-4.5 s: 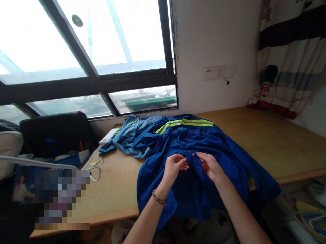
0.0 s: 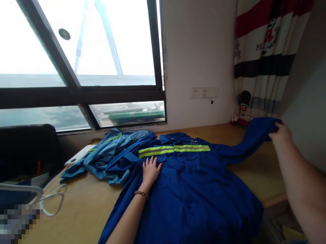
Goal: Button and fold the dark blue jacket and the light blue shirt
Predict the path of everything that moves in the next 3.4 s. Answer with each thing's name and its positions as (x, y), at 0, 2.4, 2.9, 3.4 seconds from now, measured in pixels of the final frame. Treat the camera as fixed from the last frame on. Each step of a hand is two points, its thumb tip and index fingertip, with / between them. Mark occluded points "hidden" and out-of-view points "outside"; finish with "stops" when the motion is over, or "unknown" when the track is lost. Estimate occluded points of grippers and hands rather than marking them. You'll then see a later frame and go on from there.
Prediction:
dark blue jacket: (186, 186) (194, 185) (193, 185) (192, 180)
left hand: (162, 164)/(158, 158) (147, 161)/(140, 159) (145, 168)/(147, 166) (147, 172)/(151, 170)

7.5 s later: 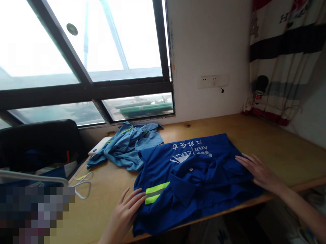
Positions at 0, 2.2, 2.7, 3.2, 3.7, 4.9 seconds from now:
dark blue jacket: (194, 178) (251, 144) (258, 151) stops
light blue shirt: (127, 144) (121, 145) (136, 168) (169, 182) (157, 181) (164, 190)
left hand: (136, 207)/(147, 197) (141, 159)/(138, 153) (177, 190)/(177, 188) (162, 179)/(153, 171) (143, 156)/(144, 150) outside
right hand: (253, 174)/(235, 161) (233, 145)/(252, 147) (199, 165)/(201, 156) (195, 145)/(198, 143) (232, 136)/(237, 135) unknown

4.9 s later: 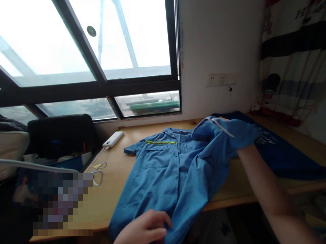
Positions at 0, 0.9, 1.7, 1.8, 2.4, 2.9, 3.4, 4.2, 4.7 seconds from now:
light blue shirt: (176, 175) (176, 179) (182, 179) (183, 179) (177, 175) (179, 177) (178, 174) stops
left hand: (167, 229)/(171, 229) (194, 152)/(191, 146) (186, 142)/(184, 138) (185, 142)/(184, 138) (172, 148)/(172, 145) (174, 154)/(174, 150) (172, 146)/(172, 145) (172, 144)/(172, 145) (171, 145)/(167, 143)

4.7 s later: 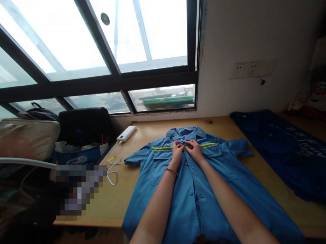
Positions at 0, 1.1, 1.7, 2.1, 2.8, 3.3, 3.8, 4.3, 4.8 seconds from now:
left hand: (184, 146)/(180, 143) (187, 145)/(188, 138) (187, 158)/(189, 157) (190, 158)/(188, 157) (191, 155)/(186, 153) stops
right hand: (187, 147)/(185, 142) (193, 158)/(192, 156) (192, 155)/(190, 156) (193, 156)/(188, 156) (190, 159)/(191, 156) stops

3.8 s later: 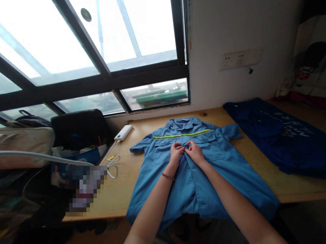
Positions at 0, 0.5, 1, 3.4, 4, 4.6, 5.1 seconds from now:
light blue shirt: (188, 163) (188, 163) (188, 163) (192, 166) (192, 166) (191, 166) (190, 155)

